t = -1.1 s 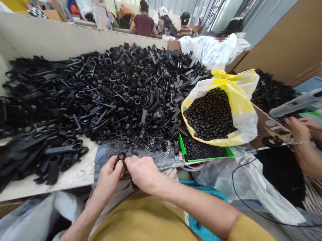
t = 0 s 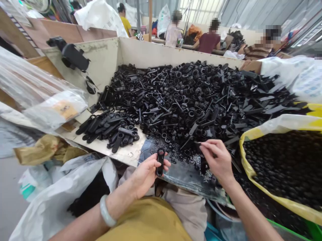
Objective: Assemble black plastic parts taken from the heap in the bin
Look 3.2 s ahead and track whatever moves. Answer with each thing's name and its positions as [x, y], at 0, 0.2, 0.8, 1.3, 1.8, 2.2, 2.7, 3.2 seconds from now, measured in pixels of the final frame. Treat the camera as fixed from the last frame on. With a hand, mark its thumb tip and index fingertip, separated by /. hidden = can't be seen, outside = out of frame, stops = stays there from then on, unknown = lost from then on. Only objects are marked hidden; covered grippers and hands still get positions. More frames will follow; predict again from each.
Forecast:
round black plastic cap: hidden hidden [157, 151] [162, 155] [167, 158] hidden hidden hidden
black plastic arm with ring end: hidden hidden hidden hidden hidden hidden [128, 136] [151, 156]
thin metal pick: [198, 143] hidden hidden hidden hidden hidden hidden [175, 138]
left hand: [162, 164]/[166, 155] [160, 159]/[163, 150] [160, 156]/[161, 148] [160, 163]/[162, 153] [156, 169]/[158, 150] [122, 143]/[125, 136] [126, 127]/[130, 129] [158, 147]/[158, 149]

